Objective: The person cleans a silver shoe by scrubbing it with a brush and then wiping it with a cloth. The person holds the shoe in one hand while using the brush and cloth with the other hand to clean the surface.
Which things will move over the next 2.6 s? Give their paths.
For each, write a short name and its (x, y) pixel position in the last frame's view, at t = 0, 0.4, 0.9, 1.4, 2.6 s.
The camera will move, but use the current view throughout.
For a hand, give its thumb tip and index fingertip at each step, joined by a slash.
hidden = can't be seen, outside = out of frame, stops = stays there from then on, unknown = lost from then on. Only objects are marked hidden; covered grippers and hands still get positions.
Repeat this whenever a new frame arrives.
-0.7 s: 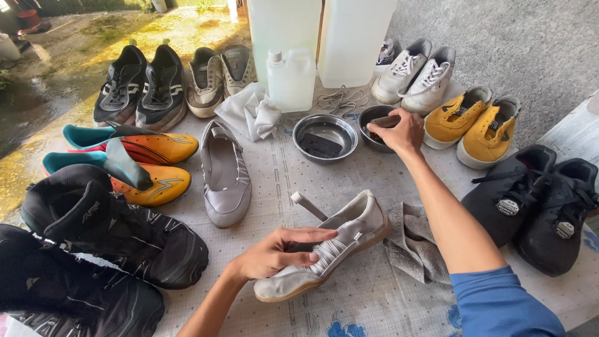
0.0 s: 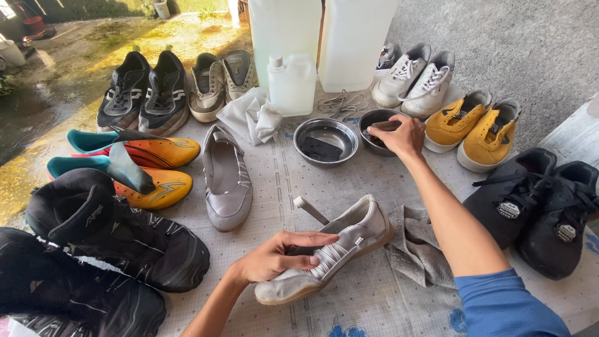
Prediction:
right hand: (368, 129)/(388, 121) (368, 125)/(390, 116) (368, 121)/(390, 113) (371, 117)/(389, 105) (376, 118)/(393, 110)

